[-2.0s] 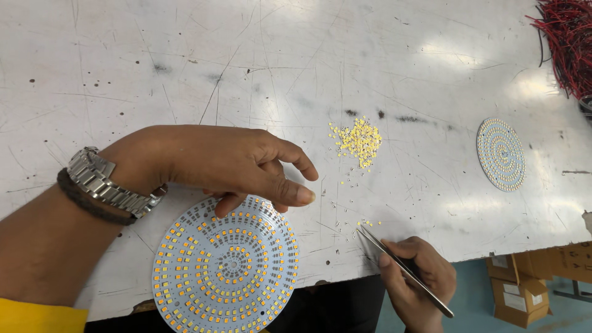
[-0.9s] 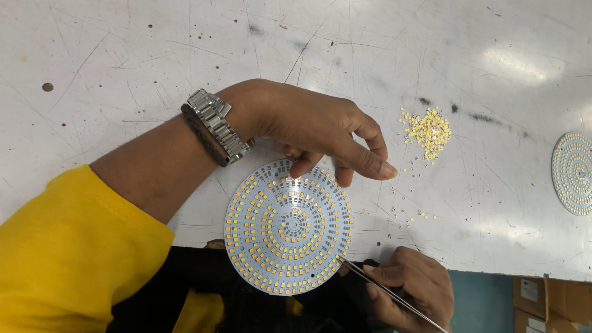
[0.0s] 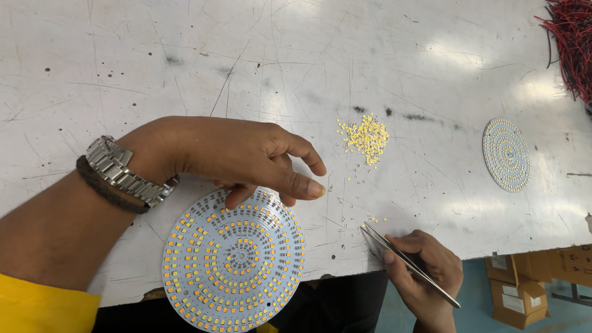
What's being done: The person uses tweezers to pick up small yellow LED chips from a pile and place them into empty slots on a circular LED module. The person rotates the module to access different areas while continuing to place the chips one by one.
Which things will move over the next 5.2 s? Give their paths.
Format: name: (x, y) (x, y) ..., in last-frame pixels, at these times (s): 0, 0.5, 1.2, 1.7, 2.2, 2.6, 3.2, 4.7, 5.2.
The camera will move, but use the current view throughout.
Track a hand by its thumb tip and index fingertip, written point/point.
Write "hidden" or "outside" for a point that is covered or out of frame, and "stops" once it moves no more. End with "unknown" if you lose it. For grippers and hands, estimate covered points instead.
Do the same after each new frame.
metal tweezers: (411, 265) (415, 266) (344, 295) (428, 264) (420, 260) (418, 262) (408, 240) (431, 265) (421, 261)
left hand: (314, 193)/(312, 174) (317, 195)/(313, 176) (321, 191)/(315, 183) (319, 198)/(314, 177) (320, 201)/(312, 177) (320, 196)/(315, 177) (312, 198)/(311, 178) (313, 201)/(307, 181) (328, 205)/(310, 178)
right hand: (386, 248)/(393, 244) (391, 248)/(395, 243) (315, 288)/(324, 274) (404, 243)/(408, 240) (397, 242)/(402, 235) (392, 242)/(395, 236) (427, 238)/(415, 245) (406, 249)/(411, 245) (396, 248)/(402, 238)

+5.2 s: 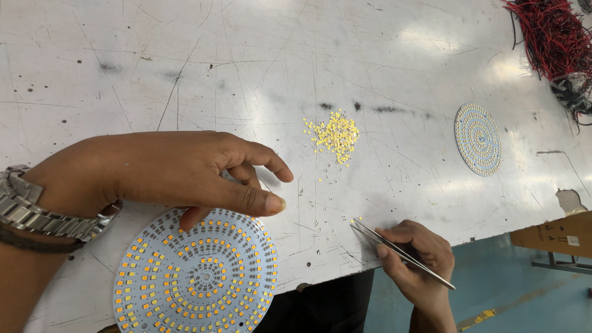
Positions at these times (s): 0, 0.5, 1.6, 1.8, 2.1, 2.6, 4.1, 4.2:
metal tweezers: (403, 254) (360, 289) (413, 256) (410, 254) (409, 255) (347, 273) (344, 265) (344, 266)
circular LED module: (196, 280) (196, 280) (196, 280) (196, 280) (196, 280) (196, 280) (214, 273) (213, 276)
left hand: (294, 211)/(279, 180) (285, 201)/(287, 180) (286, 211)/(280, 184) (291, 211)/(279, 186) (287, 212)/(280, 184) (293, 198)/(294, 185) (290, 199)/(283, 181) (287, 204)/(282, 184)
right hand: (377, 244)/(383, 232) (330, 288)/(333, 272) (390, 242)/(394, 235) (385, 241)/(391, 235) (385, 242)/(390, 236) (318, 275)/(317, 260) (310, 249)/(321, 238) (313, 247)/(325, 237)

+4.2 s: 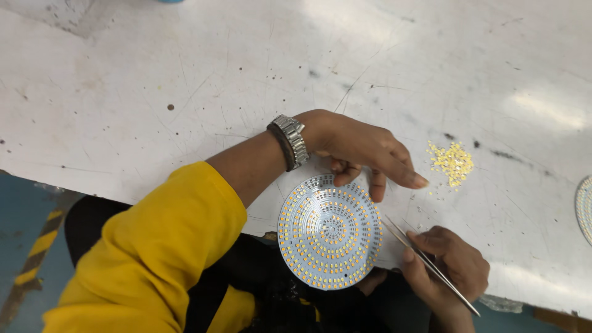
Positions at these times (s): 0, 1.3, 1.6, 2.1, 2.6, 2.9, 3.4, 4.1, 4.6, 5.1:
metal tweezers: (430, 266) (436, 206) (526, 231) (453, 332) (471, 164) (464, 204) (452, 292) (474, 197) (515, 242) (455, 287)
circular LED module: (329, 231) (317, 208) (345, 198) stops
small batch of yellow LED chips: (457, 164) (457, 164) (457, 164) (457, 164) (457, 164) (440, 168) (428, 201) stops
left hand: (420, 187)/(395, 184) (214, 215)/(243, 172) (226, 227)/(245, 180) (296, 164)/(282, 124) (278, 184)/(265, 136) (282, 190)/(269, 137) (309, 207)/(298, 140) (301, 204)/(291, 150) (388, 127)/(369, 102) (412, 126)/(394, 135)
right hand: (406, 242)/(418, 238) (424, 190)/(415, 197) (511, 217)/(501, 220) outside/(426, 323) (451, 154)/(452, 160) (446, 192)/(439, 195) (437, 294)/(426, 286) (457, 182)/(448, 181) (508, 231)/(498, 224) (431, 262)/(441, 265)

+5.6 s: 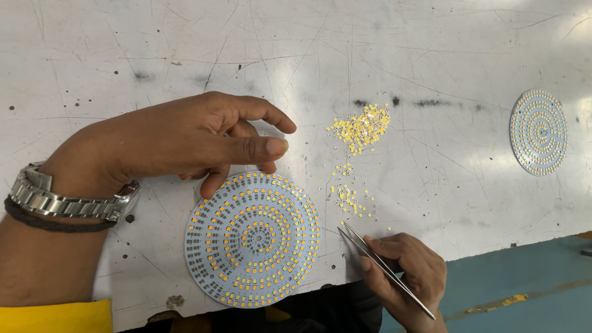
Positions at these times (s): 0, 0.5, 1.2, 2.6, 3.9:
metal tweezers: (388, 271) (391, 270) (335, 292) (383, 278) (396, 304)
left hand: (290, 149)/(293, 131) (290, 147)/(292, 128) (274, 155)/(281, 139) (265, 156)/(270, 139) (260, 165)/(271, 139)
right hand: (362, 253)/(376, 247) (365, 252)/(378, 245) (324, 284)/(332, 277) (365, 264)/(368, 256) (370, 275)/(378, 272)

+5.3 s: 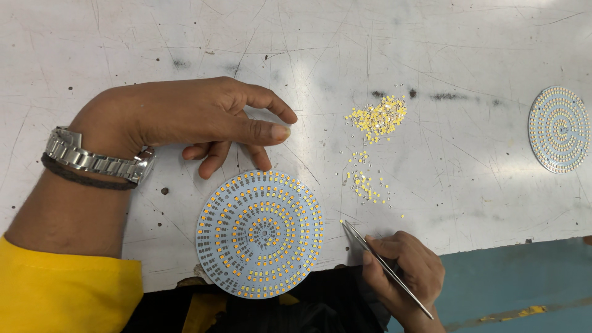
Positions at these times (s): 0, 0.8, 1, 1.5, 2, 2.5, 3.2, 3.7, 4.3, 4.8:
metal tweezers: (388, 270) (354, 264) (351, 269) (340, 275) (401, 242) (402, 240) (409, 238) (408, 236) (373, 260) (354, 258)
left hand: (287, 136)/(291, 122) (311, 153)/(310, 139) (312, 153)/(310, 139) (311, 152)/(310, 138) (306, 159)/(303, 136) (312, 158)/(303, 137) (306, 159)/(305, 135) (309, 164)/(307, 142) (323, 166)/(326, 156) (322, 164)/(323, 151)
right hand: (363, 247)/(376, 246) (324, 258)/(330, 246) (322, 260)/(330, 249) (310, 263)/(321, 253) (378, 224)/(382, 218) (382, 221)/(387, 213) (388, 219)/(391, 212) (387, 217)/(391, 209) (347, 253)/(349, 240) (324, 258)/(329, 244)

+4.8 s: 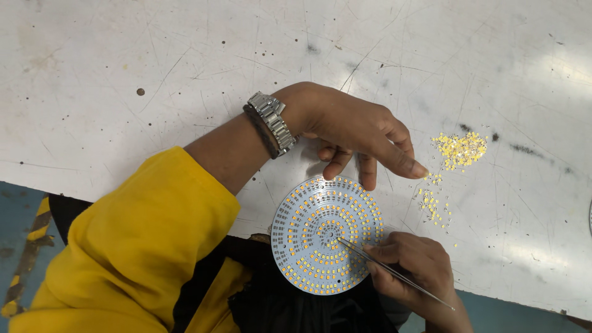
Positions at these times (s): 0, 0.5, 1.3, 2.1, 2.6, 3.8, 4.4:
metal tweezers: (396, 274) (402, 278) (446, 298) (429, 296) (421, 286) (414, 255) (375, 269)
circular LED module: (327, 235) (327, 235) (317, 232) (344, 205) stops
left hand: (417, 178)/(396, 168) (407, 181)/(392, 168) (278, 312)/(286, 264) (361, 89)/(322, 101) (367, 82)/(349, 110) (369, 111)/(358, 125) (387, 119)/(358, 129)
right hand: (365, 265)/(374, 254) (376, 268)/(383, 257) (425, 281)/(421, 268) (407, 279)/(409, 268) (403, 256)/(408, 253) (397, 235)/(407, 228) (362, 252)/(373, 247)

